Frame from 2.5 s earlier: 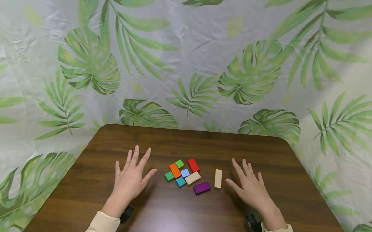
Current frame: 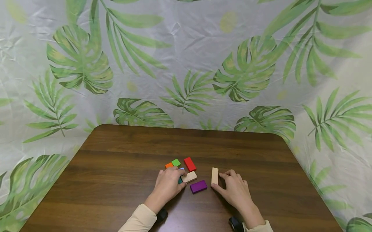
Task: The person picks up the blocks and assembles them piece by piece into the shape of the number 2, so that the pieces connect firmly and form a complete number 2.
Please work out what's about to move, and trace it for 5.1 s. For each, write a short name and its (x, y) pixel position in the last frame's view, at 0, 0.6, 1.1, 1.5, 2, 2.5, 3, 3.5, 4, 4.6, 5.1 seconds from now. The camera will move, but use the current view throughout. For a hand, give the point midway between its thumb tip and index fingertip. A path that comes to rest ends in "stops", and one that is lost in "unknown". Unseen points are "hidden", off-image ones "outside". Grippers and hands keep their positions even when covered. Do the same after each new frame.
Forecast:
short plain wooden block: (189, 177) (189, 178) (189, 178) (188, 178) (187, 180) (185, 183) (180, 188) (175, 192) (172, 192) stops
long plain wooden block: (215, 177) (215, 176) (215, 176) (215, 175) (214, 175) (214, 175) (213, 175) (214, 175) (213, 175) (217, 178) (222, 184)
teal square block: (180, 180) (180, 180) (180, 180) (180, 180) (178, 182) (175, 184) (170, 188) (164, 189) (161, 181) stops
left hand: (188, 180) (187, 181) (187, 180) (187, 180) (186, 182) (183, 185) (179, 190) (173, 193) (170, 195) stops
right hand: (218, 178) (218, 179) (216, 179) (217, 183) (218, 183) (218, 184) (218, 183) (219, 183) (219, 184) (223, 186) (230, 191)

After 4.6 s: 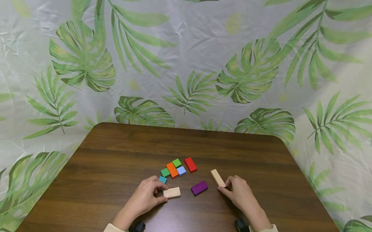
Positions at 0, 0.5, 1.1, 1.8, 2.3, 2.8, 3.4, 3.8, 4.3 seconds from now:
short plain wooden block: (172, 193) (172, 193) (172, 193) (172, 195) (173, 196) (174, 198) stops
long plain wooden block: (218, 179) (223, 185) (221, 194) (212, 198) (207, 198) (202, 198) (199, 199) (197, 200) (195, 200)
right hand: (224, 187) (230, 192) (231, 199) (222, 201) (217, 200) (212, 200) (209, 201) (207, 201) (205, 202)

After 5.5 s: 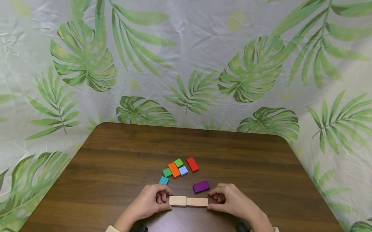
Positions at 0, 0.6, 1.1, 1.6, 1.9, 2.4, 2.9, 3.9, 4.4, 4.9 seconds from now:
purple rectangular block: (201, 187) (201, 187) (201, 187) (200, 187) (198, 185) (193, 184) (187, 185) (176, 188) stops
right hand: (210, 200) (215, 186) (210, 183) (208, 184) (206, 183) (201, 182) (196, 183) (186, 185) (183, 184) (183, 183)

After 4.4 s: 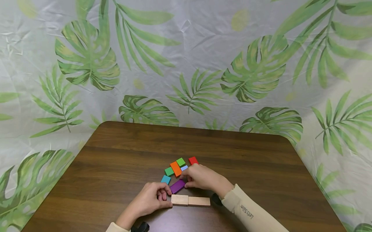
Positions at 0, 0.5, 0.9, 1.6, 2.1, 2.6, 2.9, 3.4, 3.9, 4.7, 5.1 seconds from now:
red rectangular block: (194, 161) (194, 161) (194, 161) (194, 161) (194, 165) (197, 167) (199, 171) (194, 175) (186, 173) stops
right hand: (185, 183) (185, 183) (187, 181) (187, 176) (197, 162) (200, 164) (203, 169) (198, 173) (191, 172) (187, 169) (190, 170)

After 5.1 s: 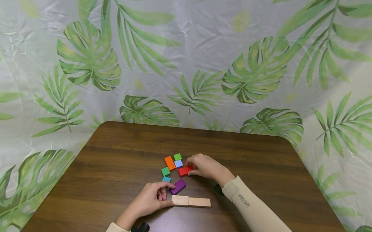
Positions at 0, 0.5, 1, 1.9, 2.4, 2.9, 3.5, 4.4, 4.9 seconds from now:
red rectangular block: (185, 171) (189, 174) (190, 177) stops
right hand: (190, 170) (194, 173) (195, 176) (193, 176) (193, 176) (193, 176) (193, 176) (180, 165) (181, 166)

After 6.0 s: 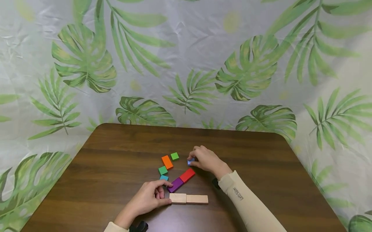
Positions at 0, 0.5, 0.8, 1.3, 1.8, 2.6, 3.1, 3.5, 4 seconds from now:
right hand: (192, 163) (195, 165) (196, 165) (196, 164) (195, 164) (195, 165) (192, 159) (181, 156) (178, 156)

